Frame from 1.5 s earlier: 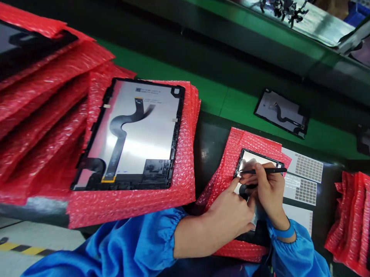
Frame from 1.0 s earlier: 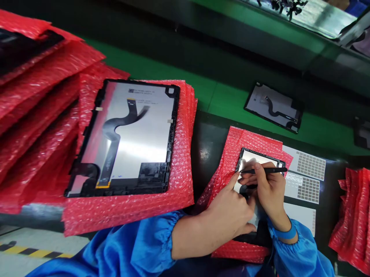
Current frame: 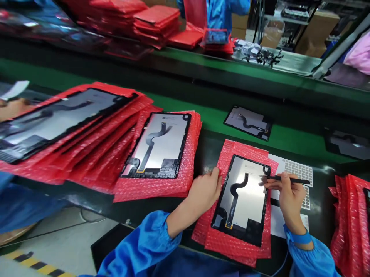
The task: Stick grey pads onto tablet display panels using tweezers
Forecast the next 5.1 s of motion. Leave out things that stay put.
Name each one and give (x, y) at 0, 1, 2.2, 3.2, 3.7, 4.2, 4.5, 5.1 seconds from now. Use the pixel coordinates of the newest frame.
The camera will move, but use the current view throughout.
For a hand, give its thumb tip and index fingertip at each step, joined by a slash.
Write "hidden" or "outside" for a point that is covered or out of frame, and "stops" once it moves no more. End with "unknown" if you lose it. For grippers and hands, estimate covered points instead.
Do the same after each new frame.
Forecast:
black tweezers: (286, 179) (286, 182) (303, 184) (253, 185) (257, 183) (315, 179) (308, 167) (300, 160)
tablet display panel with flex cable: (241, 199) (237, 195) (245, 216) (165, 144) stops
red bubble wrap bag: (240, 202) (228, 196) (234, 207) (164, 151) stops
tablet display panel with flex cable: (249, 122) (249, 122) (249, 122) (249, 122) (212, 107) (236, 150) (245, 195) (239, 191)
left hand: (218, 178)/(219, 179) (222, 167)/(221, 162) (249, 193)/(249, 172) (186, 94)/(182, 89) (198, 90)/(195, 91) (223, 101)/(221, 94) (255, 162)/(255, 152) (239, 190)/(230, 163)
right hand: (283, 172)/(279, 176) (275, 179)/(272, 173) (286, 174)/(296, 178) (236, 192)/(242, 182) (242, 190)/(247, 177) (316, 179)/(310, 169) (311, 162)/(299, 162) (295, 157)/(291, 158)

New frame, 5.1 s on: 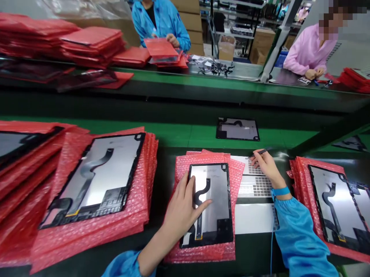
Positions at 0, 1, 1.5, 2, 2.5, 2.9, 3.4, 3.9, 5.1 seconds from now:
black tweezers: (260, 153) (264, 153) (247, 182) (246, 182) (246, 182) (287, 199) (294, 223) (293, 220) (241, 176)
left hand: (209, 199)/(195, 175) (206, 196)/(199, 176) (229, 215)/(228, 197) (229, 215)/(228, 195) (229, 214)/(228, 191) (230, 210)/(230, 188) (267, 275)/(267, 234) (266, 273)/(266, 233) (161, 126)/(159, 129)
right hand: (255, 152)/(254, 153) (258, 151)/(258, 152) (240, 183)/(239, 183) (239, 183)/(238, 184) (239, 182)/(238, 182) (280, 197)/(278, 194) (285, 223)/(282, 220) (284, 221)/(281, 220) (234, 177)/(234, 176)

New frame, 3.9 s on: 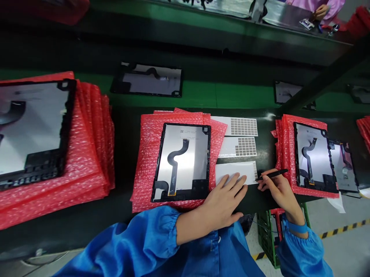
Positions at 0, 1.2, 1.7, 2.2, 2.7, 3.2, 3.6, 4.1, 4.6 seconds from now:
black tweezers: (272, 175) (220, 135) (277, 159) (272, 175) (271, 175) (270, 175) (271, 163) (181, 178) (179, 134)
tablet display panel with flex cable: (147, 80) (147, 80) (147, 80) (221, 112) (247, 123) (249, 128) stops
left hand: (244, 215)/(246, 187) (92, 62)/(93, 69) unknown
right hand: (264, 176)/(261, 175) (212, 136)/(214, 136) (272, 156)/(270, 155) (264, 175)/(262, 177) (263, 176)/(261, 177) (263, 175)/(261, 177) (263, 163)/(261, 165) (165, 172)/(158, 164) (170, 134)/(173, 138)

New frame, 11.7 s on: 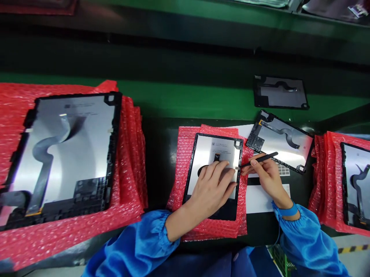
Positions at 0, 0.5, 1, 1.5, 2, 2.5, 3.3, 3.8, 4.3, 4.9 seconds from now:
black tweezers: (260, 160) (258, 160) (315, 182) (311, 184) (310, 183) (324, 188) (217, 149) stops
left hand: (233, 182)/(234, 172) (232, 181)/(238, 169) (232, 181)/(238, 168) (286, 227)/(284, 196) (282, 224)/(282, 194) (287, 232)/(286, 198) (188, 185)/(188, 161) (187, 185)/(192, 164) stops
right hand: (252, 160)/(250, 161) (250, 160)/(248, 161) (304, 179)/(299, 176) (301, 182)/(296, 180) (300, 182)/(296, 180) (314, 185)/(309, 183) (205, 147)/(208, 151) (204, 149)/(205, 152) stops

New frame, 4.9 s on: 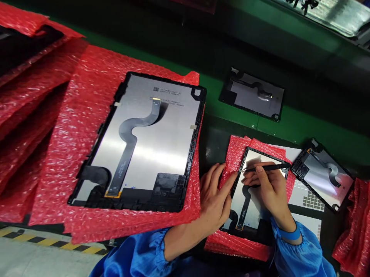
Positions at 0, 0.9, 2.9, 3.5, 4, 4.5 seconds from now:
black tweezers: (267, 168) (279, 172) (300, 183) (296, 184) (310, 188) (359, 200)
tablet display panel with flex cable: (252, 94) (252, 94) (252, 94) (206, 71) (217, 112) (242, 199)
left hand: (225, 192)/(236, 175) (228, 180)/(228, 171) (162, 63)/(155, 53) (182, 62)/(175, 61) unknown
right hand: (256, 166)/(253, 166) (275, 169)/(268, 168) (295, 183)/(287, 174) (293, 184)/(285, 178) (312, 187)/(296, 180) (365, 198)/(343, 187)

